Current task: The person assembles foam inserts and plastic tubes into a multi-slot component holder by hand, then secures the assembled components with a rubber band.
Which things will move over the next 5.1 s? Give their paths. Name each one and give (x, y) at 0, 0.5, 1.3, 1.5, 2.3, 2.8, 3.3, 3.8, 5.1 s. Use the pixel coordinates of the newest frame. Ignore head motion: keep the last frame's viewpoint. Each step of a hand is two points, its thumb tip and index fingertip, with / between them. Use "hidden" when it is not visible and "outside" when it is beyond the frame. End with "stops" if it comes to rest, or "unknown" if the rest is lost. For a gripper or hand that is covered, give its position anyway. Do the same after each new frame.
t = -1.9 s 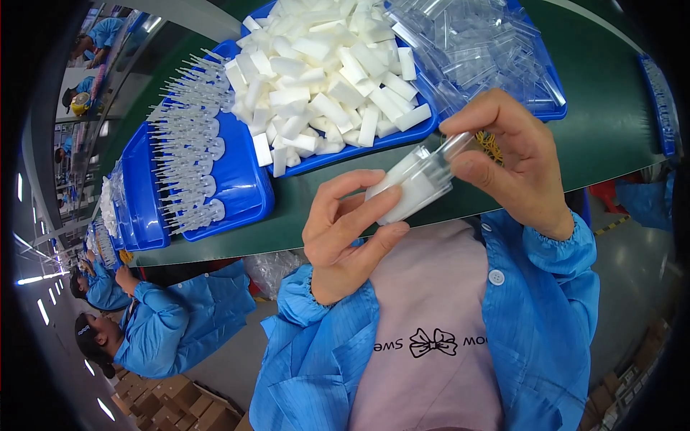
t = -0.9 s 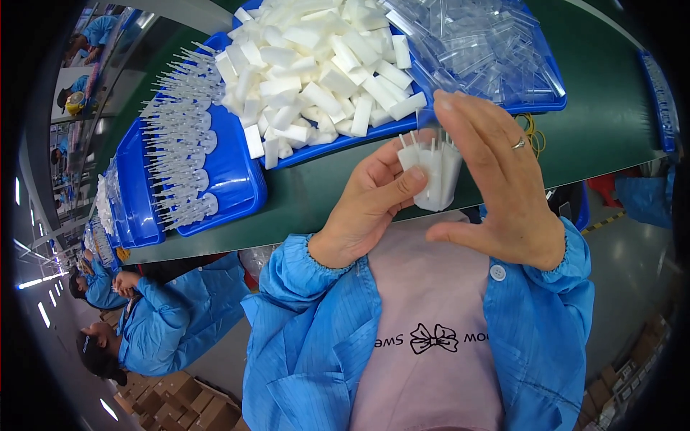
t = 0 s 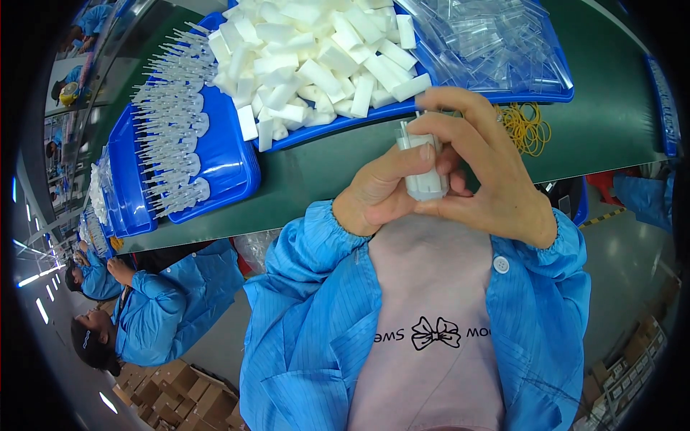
white pronged holder with foam inserts: (423, 164) (340, 176) (434, 172) (420, 172) (387, 175) (399, 178) (434, 181) outside outside
yellow rubber band: hidden (451, 120) (448, 151) (447, 162) (450, 211) (395, 202) (395, 81) outside outside
left hand: (417, 146)/(456, 142) (338, 176)/(359, 136) (439, 172)/(433, 150) (445, 197)/(440, 165) (330, 127)/(406, 147) (331, 144)/(423, 109) (398, 150)/(438, 108) (287, 198)/(291, 170) (189, 208)/(175, 207)
right hand: (428, 198)/(419, 126) (458, 131)/(459, 125) (436, 156)/(435, 153) (428, 216)/(423, 210) (531, 284)/(491, 258) (469, 185)/(437, 116) (423, 203)/(410, 163) outside outside

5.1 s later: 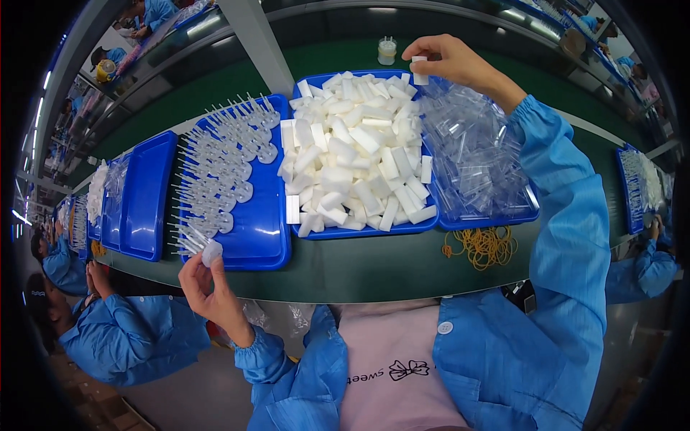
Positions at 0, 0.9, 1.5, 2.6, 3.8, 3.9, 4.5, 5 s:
white pronged holder: (203, 247) (458, 282) (446, 280) (412, 256) (439, 267) (432, 264) (408, 252) (423, 254)
white foam insert: (419, 71) (482, 234) (445, 283) (405, 255) (431, 275) hidden hidden hidden
white foam insert: hidden hidden (435, 215) (417, 217) (427, 263) (426, 259) (404, 249) (419, 250)
white foam insert: hidden hidden hidden hidden (428, 192) (428, 192) (424, 189) (425, 209)
left hand: (215, 258)/(201, 252) (413, 295)/(414, 278) (415, 305)/(419, 283) (382, 268)/(387, 254) (399, 283)/(395, 260) (396, 286)/(397, 269) (380, 270)/(386, 258) (391, 270)/(399, 258)
right hand: (414, 68)/(408, 59) (494, 232)/(488, 203) (462, 266)/(461, 260) (424, 223)/(423, 214) (435, 258)/(427, 233) (433, 257)/(427, 227) (420, 198)/(421, 171) (441, 194)/(421, 182)

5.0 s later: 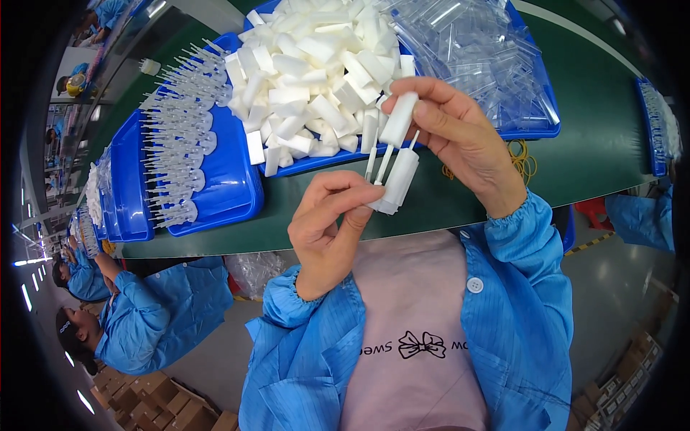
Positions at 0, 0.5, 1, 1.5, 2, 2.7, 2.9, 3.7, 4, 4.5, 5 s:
white pronged holder: (390, 183) (389, 184) (368, 187) (361, 200) (382, 195) (379, 207) (381, 205) (363, 176) (352, 174) (351, 174) (366, 182)
white foam insert: (399, 119) (392, 171) (370, 183) (363, 194) hidden hidden hidden hidden hidden hidden hidden
white foam insert: hidden hidden (389, 132) (373, 132) (392, 125) (402, 159) (386, 194) (358, 166) (350, 163) (349, 164) hidden
white foam insert: hidden hidden hidden hidden hidden (396, 97) (396, 97) (396, 97) (386, 99) (373, 103) (371, 118)
left hand: (371, 204)/(377, 188) (378, 207)/(373, 181) (355, 216)/(350, 198) (347, 222)/(346, 207) (365, 225)/(371, 207) (362, 230)/(370, 218) (366, 227)/(367, 215) (353, 206)/(341, 182) (341, 200)/(333, 182) (339, 200)/(333, 182) (352, 220)/(359, 199)
right hand: (422, 98)/(395, 86) (410, 159)/(397, 146) (391, 126)/(392, 104) (370, 154)/(373, 122) (390, 115)/(379, 98) (407, 135)/(408, 137) (388, 176)/(392, 172) (372, 103)/(372, 78) (356, 103)/(355, 87) (366, 104)/(362, 92) (378, 97)/(370, 85)

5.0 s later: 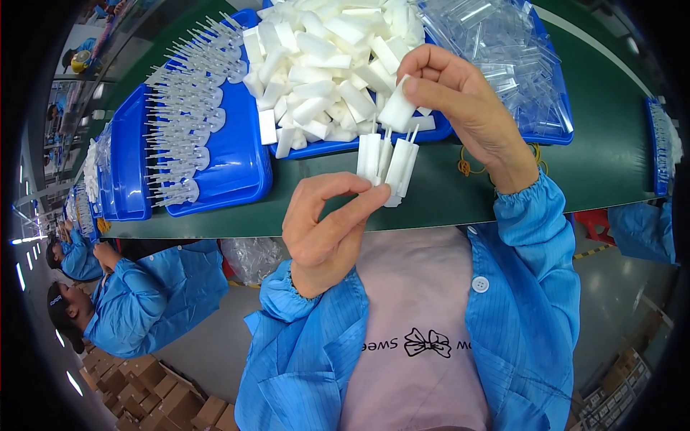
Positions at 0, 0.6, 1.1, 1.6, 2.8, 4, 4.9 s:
white pronged holder: (386, 170) (396, 193) (408, 192) (413, 172) (411, 179) (397, 175) (426, 181)
white foam insert: (400, 105) (405, 178) (414, 193) hidden hidden hidden hidden
clear plastic tube: hidden hidden hidden hidden (442, 153) (447, 169) (434, 190)
left hand: (368, 209)/(380, 187) (375, 215)/(366, 196) (381, 218)/(364, 181) (408, 205)/(387, 141) (400, 204)/(385, 168) (384, 199)/(356, 141) (405, 209)/(396, 165)
right hand: (409, 84)/(399, 72) (406, 183)/(419, 158) (417, 200)/(428, 178) (416, 182)/(415, 144) (437, 167)/(454, 128) (464, 171)/(473, 146) (450, 193)/(462, 179)

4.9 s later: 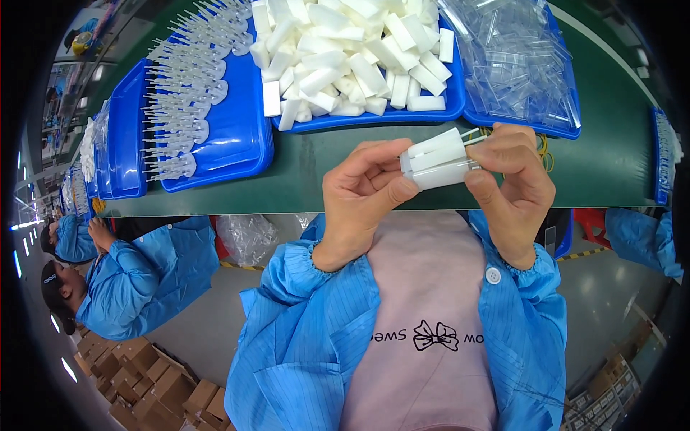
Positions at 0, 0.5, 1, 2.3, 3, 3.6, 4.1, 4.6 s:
white pronged holder: (436, 161) (432, 128) (438, 132) (395, 125) (421, 139) (436, 153) (431, 154) (433, 144)
clear plastic tube: hidden hidden hidden hidden (493, 105) (485, 123) (465, 137) (477, 138)
left hand: (413, 188)/(405, 143) (400, 147)/(408, 110) (403, 148)/(412, 113) (372, 150)/(367, 106) (402, 182)/(390, 128) (410, 192)/(419, 149) (408, 192)/(418, 150) (413, 169)/(403, 124)
right hand: (460, 174)/(473, 161) (444, 175)/(487, 97) (445, 171)/(465, 101) (509, 79)/(511, 65) (519, 100)/(517, 79) (506, 124)/(508, 104) (481, 134)/(480, 119) (489, 140)/(496, 123)

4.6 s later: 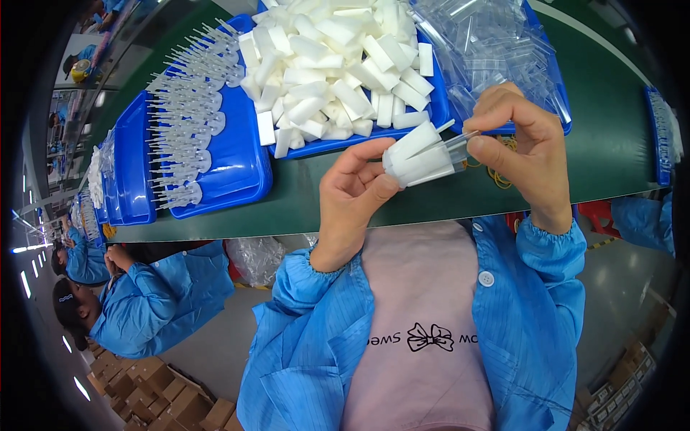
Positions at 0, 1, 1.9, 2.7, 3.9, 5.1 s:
white pronged holder: (417, 157) (396, 156) (433, 171) (425, 164) (417, 160) (419, 158)
clear plastic tube: hidden hidden (480, 119) (479, 124) (467, 143) (431, 155)
left hand: (399, 183)/(388, 141) (377, 183)/(359, 144) (412, 203)/(400, 147) (409, 201)/(394, 149) (409, 198)/(391, 145) (409, 186)/(388, 137)
right hand: (467, 148)/(473, 130) (463, 112)/(464, 86) (506, 122)/(481, 74) (509, 125)/(494, 79) (490, 144)/(475, 105) (449, 148)/(441, 125)

